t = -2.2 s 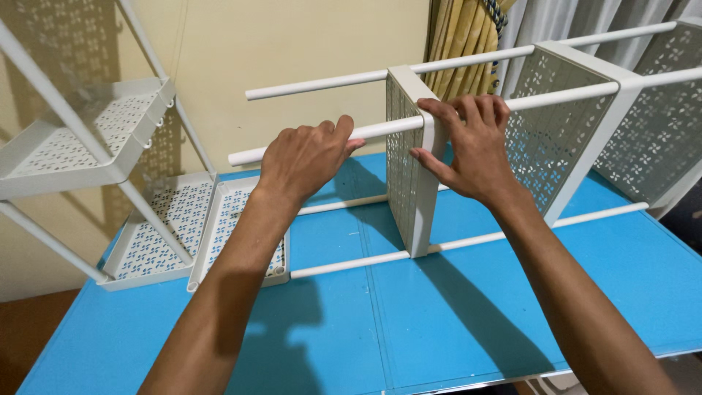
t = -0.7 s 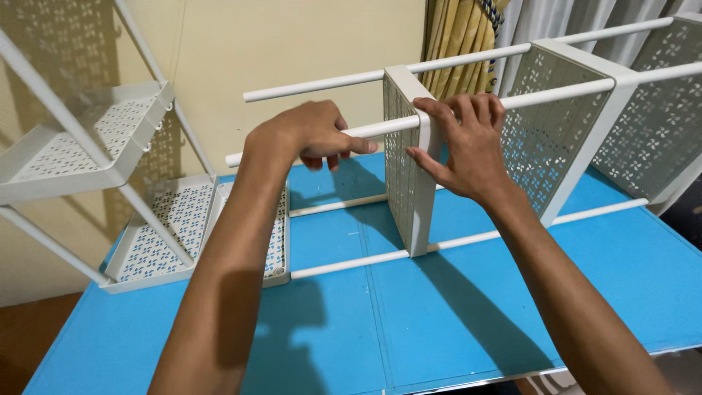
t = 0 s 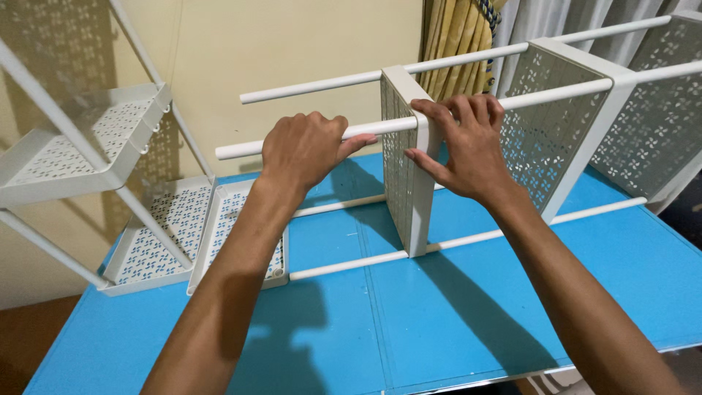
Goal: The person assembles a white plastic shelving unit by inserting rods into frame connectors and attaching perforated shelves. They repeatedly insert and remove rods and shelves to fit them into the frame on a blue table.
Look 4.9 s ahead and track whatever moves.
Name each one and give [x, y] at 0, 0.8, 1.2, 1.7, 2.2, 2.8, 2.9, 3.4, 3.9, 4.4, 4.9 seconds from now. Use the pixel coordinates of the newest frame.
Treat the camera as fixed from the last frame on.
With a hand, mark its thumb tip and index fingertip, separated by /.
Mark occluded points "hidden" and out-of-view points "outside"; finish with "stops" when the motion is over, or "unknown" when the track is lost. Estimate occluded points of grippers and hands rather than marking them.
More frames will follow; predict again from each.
white three-tier plastic shelving unit: [551, 128] [546, 133] [526, 141] [519, 145] [489, 169] stops
white plastic rod: [316, 138] [258, 196] [248, 244] [240, 260] [240, 258] [245, 256] [246, 258] [232, 261] [223, 262] [221, 247] [220, 242]
left hand: [375, 142]/[330, 145] [283, 191]/[269, 190] [263, 241]/[260, 235] [254, 249]/[247, 240] [246, 253]/[240, 244] [259, 254]/[240, 247] [256, 260]/[237, 252] [241, 268]/[224, 267] [231, 265]/[214, 266] [224, 259]/[204, 248] [215, 258]/[209, 250]
right hand: [408, 155]/[418, 105] [411, 150]/[425, 101] [411, 150]/[432, 99] [409, 168]/[438, 129] [374, 246]/[384, 207] [354, 280]/[352, 244] [353, 284]/[353, 247] [350, 292]/[358, 254] [352, 293]/[360, 258] stops

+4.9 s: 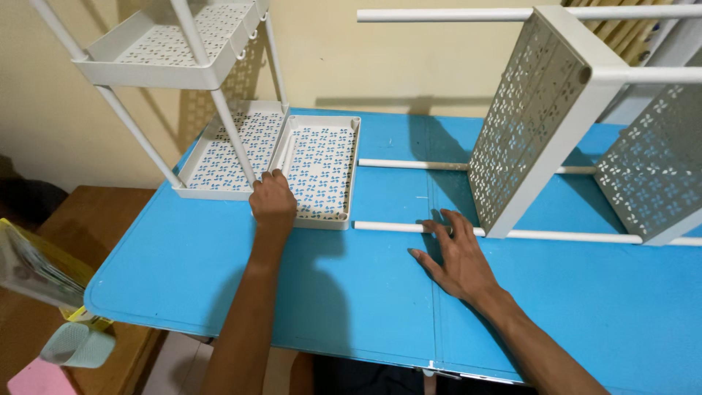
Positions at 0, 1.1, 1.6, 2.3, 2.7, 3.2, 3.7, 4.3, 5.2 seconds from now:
white three-tier plastic shelving unit: [658, 151] [658, 151] outside outside outside outside outside outside outside
white plastic rod: [418, 228] [417, 223] [419, 224] [420, 224] [423, 212] [429, 192] [428, 180] [429, 163] [419, 154]
left hand: [279, 186]/[275, 177] [426, 232]/[422, 210] [427, 230]/[421, 220] [432, 232]/[421, 219] [436, 220]/[426, 205] [447, 200]/[430, 189] [445, 186]/[428, 177] [445, 168]/[425, 163] [467, 167]/[464, 148]
right hand: [414, 254]/[426, 224] [471, 234]/[475, 232] [495, 214]/[532, 195] [498, 217]/[522, 213] [510, 202]/[537, 183] [523, 179]/[550, 163] [523, 163]/[550, 151] [526, 140]/[544, 137] [508, 153]/[522, 118]

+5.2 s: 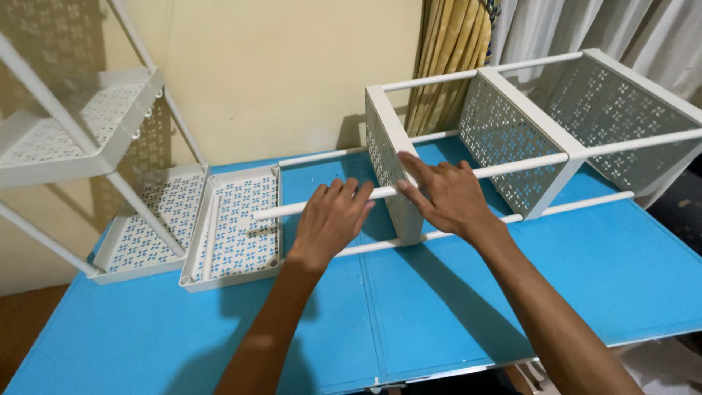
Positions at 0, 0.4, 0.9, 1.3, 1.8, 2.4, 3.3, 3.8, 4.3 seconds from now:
left hand: [371, 206]/[365, 189] [380, 204]/[356, 198] [385, 204]/[358, 202] [383, 196]/[348, 217] [368, 211]/[370, 184] [388, 204]/[361, 199] [382, 192]/[348, 219] [383, 200]/[349, 218] [382, 209]/[347, 209]
right hand: [401, 187]/[406, 155] [411, 215]/[411, 154] [415, 216]/[411, 158] [413, 214]/[410, 157] [412, 211]/[412, 155] [410, 213]/[412, 155] [412, 213]/[414, 157] stops

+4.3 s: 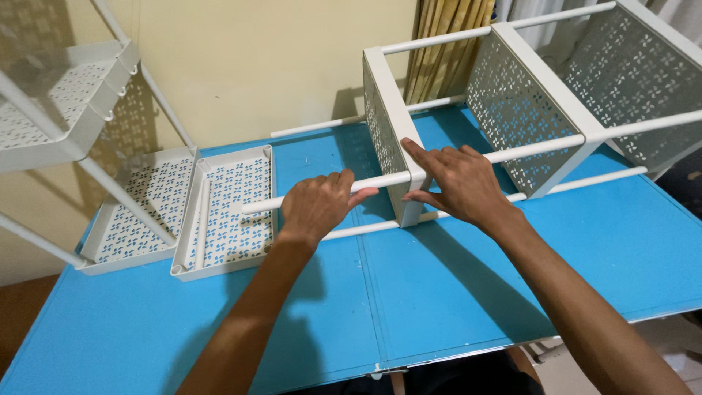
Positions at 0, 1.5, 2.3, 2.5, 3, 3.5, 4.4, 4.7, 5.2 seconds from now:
white plastic rod: [327, 192] [330, 192] [326, 194] [327, 194] [325, 195] [327, 196] [328, 199] [329, 206] [331, 214]
left hand: [374, 194]/[337, 195] [362, 177]/[324, 201] [359, 191]/[330, 200] [359, 196]/[328, 193] [355, 199]/[324, 193] [351, 193]/[327, 195] [350, 198]/[324, 201] [353, 203]/[327, 205] [354, 207]/[331, 212]

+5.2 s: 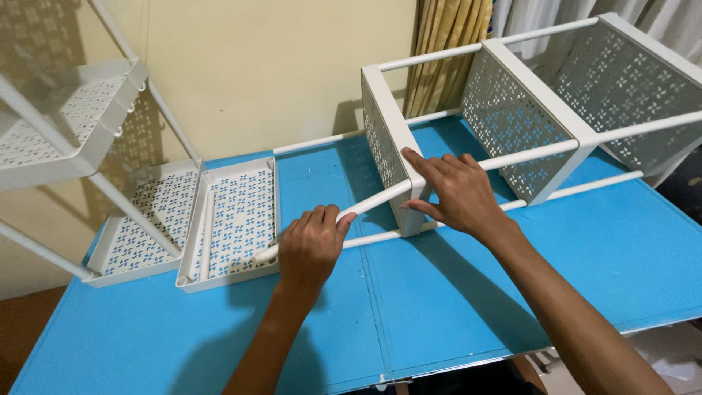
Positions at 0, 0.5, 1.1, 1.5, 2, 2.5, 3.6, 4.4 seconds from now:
white plastic rod: [333, 221] [325, 235] [262, 229] [232, 232] [216, 236] stops
white plastic rod: [348, 242] [348, 242] [348, 242] [348, 242] [348, 242] [348, 242] [342, 243] [329, 239]
left hand: [355, 215]/[333, 220] [344, 227]/[324, 238] [263, 237]/[256, 219] [233, 239]/[217, 218] [229, 242]/[210, 224] [222, 241]/[212, 223] [348, 252]/[345, 237] [339, 246]/[333, 230]
right hand: [405, 210]/[406, 149] [408, 208]/[409, 149] [404, 208]/[407, 153] [399, 206]/[406, 156] [400, 209]/[406, 159] [401, 207]/[407, 157] [407, 239]/[426, 219] [406, 234]/[422, 215]

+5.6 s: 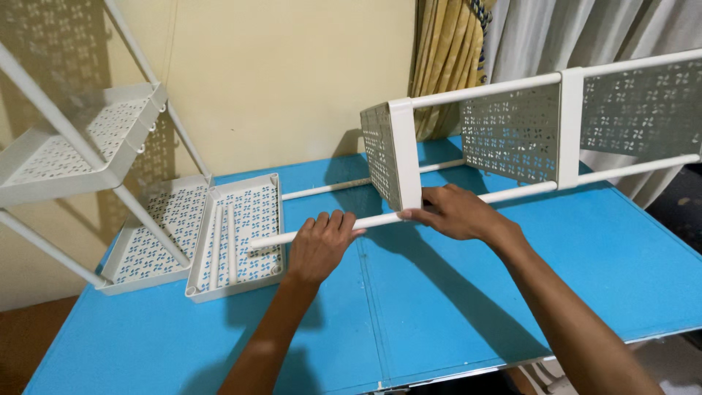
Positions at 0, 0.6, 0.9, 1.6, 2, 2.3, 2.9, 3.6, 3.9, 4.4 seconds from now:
white three-tier plastic shelving unit: [518, 132] [528, 130] [528, 140] [528, 151] [528, 153] [529, 156] [525, 156] [523, 153] [521, 147] [522, 128]
white plastic rod: [326, 230] [315, 237] [304, 241] [295, 238] [269, 244] [258, 246] [234, 246] [230, 241] stops
left hand: [364, 232]/[342, 226] [348, 225]/[331, 242] [328, 239]/[325, 224] [302, 238]/[298, 230] [280, 232]/[265, 222] [264, 240]/[245, 221] [249, 244]/[239, 229] [320, 231]/[313, 213] [351, 236]/[342, 205] [379, 230]/[361, 175]
right hand: [404, 215]/[416, 215] [416, 216]/[423, 209] [421, 222]/[429, 215] [412, 243]/[418, 234] [407, 251]/[417, 244] [406, 252]/[417, 247] [405, 253]/[420, 248] [402, 252]/[415, 245] [401, 242]/[421, 234] [405, 218]/[424, 199]

